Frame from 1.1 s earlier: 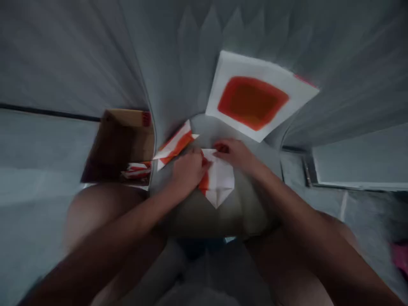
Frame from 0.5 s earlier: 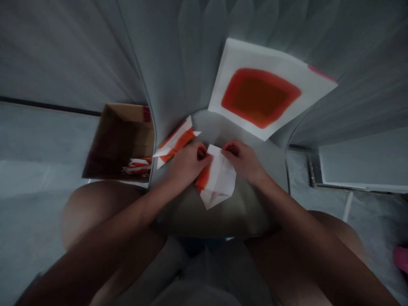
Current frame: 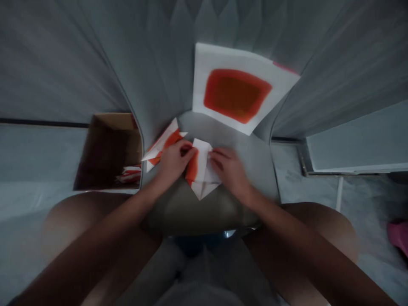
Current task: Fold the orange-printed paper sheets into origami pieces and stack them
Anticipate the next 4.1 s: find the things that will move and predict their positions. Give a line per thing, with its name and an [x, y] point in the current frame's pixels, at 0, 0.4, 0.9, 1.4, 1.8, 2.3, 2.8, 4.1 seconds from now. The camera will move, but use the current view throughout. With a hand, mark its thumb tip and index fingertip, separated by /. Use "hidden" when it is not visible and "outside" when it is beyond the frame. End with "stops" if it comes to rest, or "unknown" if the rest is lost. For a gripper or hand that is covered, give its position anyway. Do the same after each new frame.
orange-printed white paper origami piece: [202, 168] [198, 168] [197, 168] [199, 170] [198, 169] [201, 172] [204, 174] [209, 181]
left hand: [194, 148]/[193, 147] [194, 147]/[196, 143] [195, 143]/[196, 142] [195, 149]/[197, 144] [196, 150]/[196, 148] [193, 157]/[202, 151] [195, 156]/[204, 153] [211, 158]/[210, 160]
right hand: [212, 157]/[206, 155] [209, 159]/[203, 154] [208, 160]/[202, 154] [208, 161]/[201, 154] [208, 161]/[201, 154] [208, 159]/[202, 156] [209, 143]/[209, 151] [209, 152]/[209, 159]

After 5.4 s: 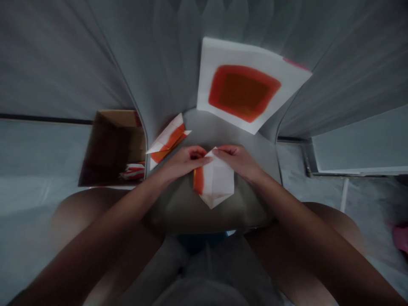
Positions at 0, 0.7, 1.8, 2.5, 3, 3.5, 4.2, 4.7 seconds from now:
left hand: [213, 158]/[209, 158] [211, 156]/[208, 160] [210, 160]/[207, 163] [207, 162]/[205, 164] [209, 162]/[207, 167] [213, 158]/[205, 166] [214, 157]/[209, 165] [215, 154]/[210, 161]

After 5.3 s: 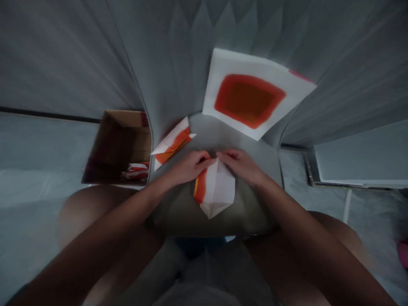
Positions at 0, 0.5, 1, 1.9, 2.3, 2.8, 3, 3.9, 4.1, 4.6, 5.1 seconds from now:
orange-printed white paper origami piece: [214, 187] [215, 185] [216, 184] [214, 189] [216, 184] [219, 181] [220, 181] [218, 186] [219, 185] [223, 182] [218, 196]
left hand: [217, 159]/[208, 167] [217, 159]/[211, 164] [216, 158]/[213, 162] [218, 163]/[215, 167] [216, 164]/[207, 171] [216, 163]/[208, 173] [215, 164]/[208, 173] [213, 168]/[209, 172] [218, 162]/[214, 167] [218, 161]/[216, 160] [198, 198]/[195, 194]
right hand: [216, 152]/[219, 162] [217, 152]/[219, 162] [216, 157]/[219, 162] [215, 158]/[216, 162] [218, 153]/[221, 158] [222, 150]/[224, 155] [222, 150]/[226, 156] [219, 154]/[224, 161] [216, 153]/[221, 160] [225, 159]/[226, 163] [244, 195]/[238, 187]

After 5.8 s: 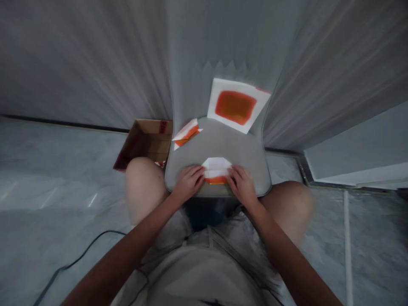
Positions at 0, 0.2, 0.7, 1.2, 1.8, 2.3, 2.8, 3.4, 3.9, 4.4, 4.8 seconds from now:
orange-printed white paper origami piece: [216, 171] [216, 173] [217, 175] [218, 176] [218, 170] [217, 169] [219, 171] [223, 178] [211, 179] [213, 152] [213, 138]
left hand: [203, 177]/[207, 169] [203, 185]/[203, 168] [202, 186]/[206, 180] [202, 185]/[207, 177] [205, 176]/[207, 173] [205, 169]/[205, 166] [207, 177]/[213, 169] [210, 178]/[213, 177] [214, 173]/[215, 175] [218, 143]/[215, 149] [217, 130]/[215, 137]
right hand: [227, 177]/[227, 170] [225, 190]/[226, 173] [229, 190]/[228, 179] [234, 184]/[227, 178] [232, 179]/[229, 178] [231, 170]/[229, 166] [227, 180]/[226, 169] [236, 178]/[234, 175] [224, 162]/[223, 162] [221, 145]/[220, 148] [221, 130]/[219, 137]

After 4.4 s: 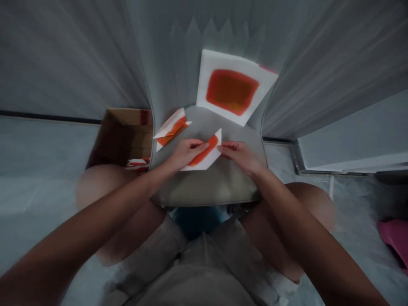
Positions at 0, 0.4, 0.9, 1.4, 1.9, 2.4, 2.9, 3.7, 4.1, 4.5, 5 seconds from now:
orange-printed white paper origami piece: [205, 153] [205, 134] [205, 132] [207, 134] [209, 130] [207, 123] [209, 122] [213, 120] [213, 120] [213, 116] [208, 124]
left hand: [211, 143]/[208, 149] [210, 124]/[207, 132] [208, 123]/[204, 136] [208, 130]/[206, 141] [210, 129]/[206, 140] [211, 126]/[206, 135] [214, 134]/[212, 141] [214, 136]/[216, 143] [215, 136]/[216, 145] [218, 138]/[216, 146] [205, 123]/[203, 132]
right hand: [216, 146]/[214, 147] [214, 124]/[212, 133] [211, 127]/[212, 138] [214, 129]/[216, 139] [213, 130]/[215, 138] [211, 128]/[212, 136] [215, 127]/[213, 135] [216, 126]/[217, 138] [216, 125]/[218, 137] [215, 127]/[217, 138] [211, 132]/[212, 140]

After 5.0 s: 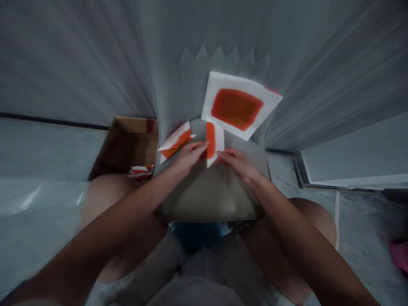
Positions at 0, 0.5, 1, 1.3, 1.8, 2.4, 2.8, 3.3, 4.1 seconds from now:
orange-printed white paper origami piece: [214, 141] [214, 143] [212, 149] [213, 155] [210, 161] [205, 169] [207, 168] [211, 156] [221, 141]
left hand: [211, 140]/[209, 148] [212, 142]/[210, 148] [212, 142]/[210, 145] [213, 141]/[212, 143] [214, 143]/[213, 144] [213, 140]/[213, 144] [211, 137]/[212, 143] [216, 145]/[214, 149] [220, 152]/[216, 158]
right hand: [217, 150]/[217, 156] [218, 148]/[217, 154] [216, 150]/[216, 158] [217, 151]/[217, 157] [218, 149]/[217, 154] [212, 154]/[211, 158] [212, 155]/[211, 159] [221, 143]/[220, 151] [226, 141]/[227, 151]

